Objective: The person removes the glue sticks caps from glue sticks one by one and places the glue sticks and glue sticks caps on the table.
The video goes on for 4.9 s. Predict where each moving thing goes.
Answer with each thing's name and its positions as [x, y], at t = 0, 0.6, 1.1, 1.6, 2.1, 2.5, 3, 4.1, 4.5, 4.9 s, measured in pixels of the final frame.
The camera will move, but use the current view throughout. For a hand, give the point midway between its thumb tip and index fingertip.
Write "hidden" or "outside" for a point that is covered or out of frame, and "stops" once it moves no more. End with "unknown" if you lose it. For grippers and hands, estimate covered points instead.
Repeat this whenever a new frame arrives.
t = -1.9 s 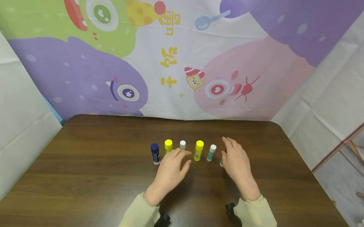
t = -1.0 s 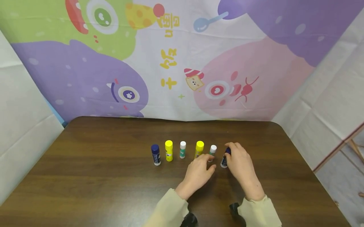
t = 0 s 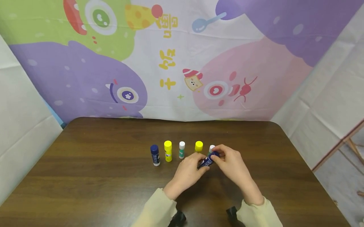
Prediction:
dark blue glue stick: [208, 161] [186, 159] [182, 156] [181, 156] [175, 150] [167, 146] [153, 140] [140, 141] [143, 145] [146, 147]
dark blue cap: [215, 155] [198, 155] [194, 154] [194, 154] [202, 150] [206, 147] [213, 143] [223, 139] [222, 144] [222, 149]
left hand: [205, 161] [186, 157] [180, 154] [180, 153] [172, 150] [166, 144] [154, 139] [141, 140] [144, 143] [146, 145]
right hand: [209, 151] [194, 152] [185, 152] [186, 153] [194, 149] [198, 145] [204, 141] [217, 138] [215, 143] [215, 148]

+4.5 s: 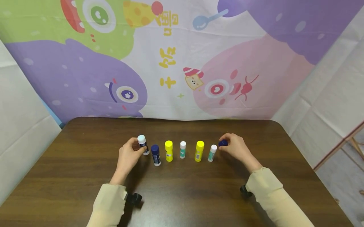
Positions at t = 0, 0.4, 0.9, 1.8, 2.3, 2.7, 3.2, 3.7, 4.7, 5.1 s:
dark blue cap: [223, 143] [223, 148] [223, 150] stops
small green and white glue stick: [212, 155] [212, 155] [212, 155] [212, 155] [212, 155] [212, 155] [211, 156] [208, 159] [192, 162] [186, 159]
small white cap: [214, 148] [214, 148] [214, 148] [214, 148] [214, 148] [214, 148] [214, 149] [211, 151] [200, 157] [199, 157]
left hand: [144, 143] [147, 145] [147, 144] [144, 143] [146, 136] [159, 139] [178, 150] [186, 155] [189, 160] [184, 157]
right hand: [216, 142] [216, 147] [216, 150] [218, 148] [213, 147] [209, 147] [207, 147] [206, 148] [195, 154] [195, 154]

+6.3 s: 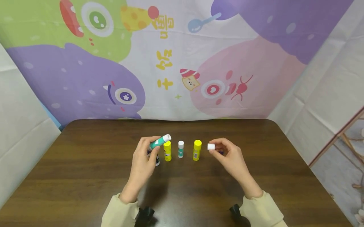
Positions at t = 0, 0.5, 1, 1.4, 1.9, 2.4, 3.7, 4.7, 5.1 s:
small green and white glue stick: [160, 142] [138, 141] [135, 147] [136, 152] [137, 155] stops
small white cap: [211, 147] [221, 144] [230, 146] [230, 150] [230, 154] [230, 156] hidden [230, 156] [230, 156]
left hand: [160, 141] [139, 140] [136, 147] [137, 150] [138, 152] [138, 153] [137, 144] [178, 152] [188, 152]
right hand: [206, 145] [216, 142] [224, 142] [225, 146] [225, 151] [225, 153] [217, 146] [193, 141] [194, 142]

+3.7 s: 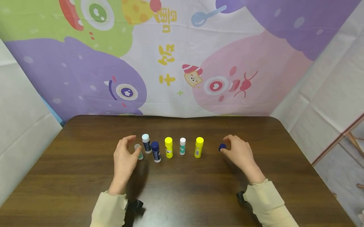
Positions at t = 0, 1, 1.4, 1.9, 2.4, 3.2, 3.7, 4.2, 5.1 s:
yellow glue stick: [198, 149] [198, 149] [198, 150] [196, 150] [193, 151] [187, 154] [185, 157] stops
yellow cap: [200, 141] [200, 141] [199, 141] [197, 144] [200, 143] [198, 152] [197, 154] [196, 155] [200, 153]
left hand: [138, 141] [180, 150] [190, 150] [194, 149] [193, 150] [186, 152] [186, 156] [184, 157] [181, 157]
right hand: [219, 143] [195, 139] [195, 139] [194, 143] [196, 141] [192, 150] [192, 152] [191, 153] [194, 151]

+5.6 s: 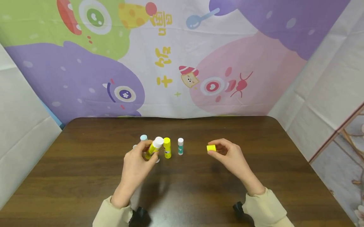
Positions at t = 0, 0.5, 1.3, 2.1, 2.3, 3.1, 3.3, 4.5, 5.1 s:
yellow glue stick: [154, 148] [127, 147] [126, 154] [125, 156] stops
yellow cap: [212, 148] [230, 149] [240, 156] stops
small green and white glue stick: [180, 149] [180, 149] [180, 149] [180, 149] [180, 149] [180, 149] [180, 149] [179, 150] [181, 156]
left hand: [155, 146] [128, 145] [126, 151] [125, 154] [125, 154] [126, 146] [129, 142] [176, 157] [181, 153]
right hand: [206, 147] [226, 147] [235, 153] [235, 154] [235, 154] [229, 144] [216, 139] [178, 141] [180, 146]

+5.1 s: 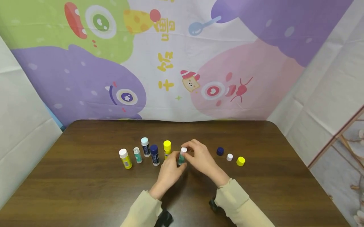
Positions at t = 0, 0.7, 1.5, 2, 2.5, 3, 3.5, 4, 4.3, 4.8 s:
small green and white glue stick: [181, 158] [182, 164] [171, 159] [140, 156] [115, 156] [114, 164] stops
small white cap: [184, 150] [191, 158] [204, 155] [220, 156] [243, 154] [253, 161] [251, 164] [251, 165] [250, 165] hidden
left hand: [181, 156] [184, 161] [171, 157] [141, 154] [118, 154] [116, 160] [114, 163] [115, 163] [115, 156] [121, 146]
right hand: [181, 148] [186, 155] [198, 152] [214, 154] [236, 151] [246, 157] [245, 161] [243, 163] [243, 159] [231, 148]

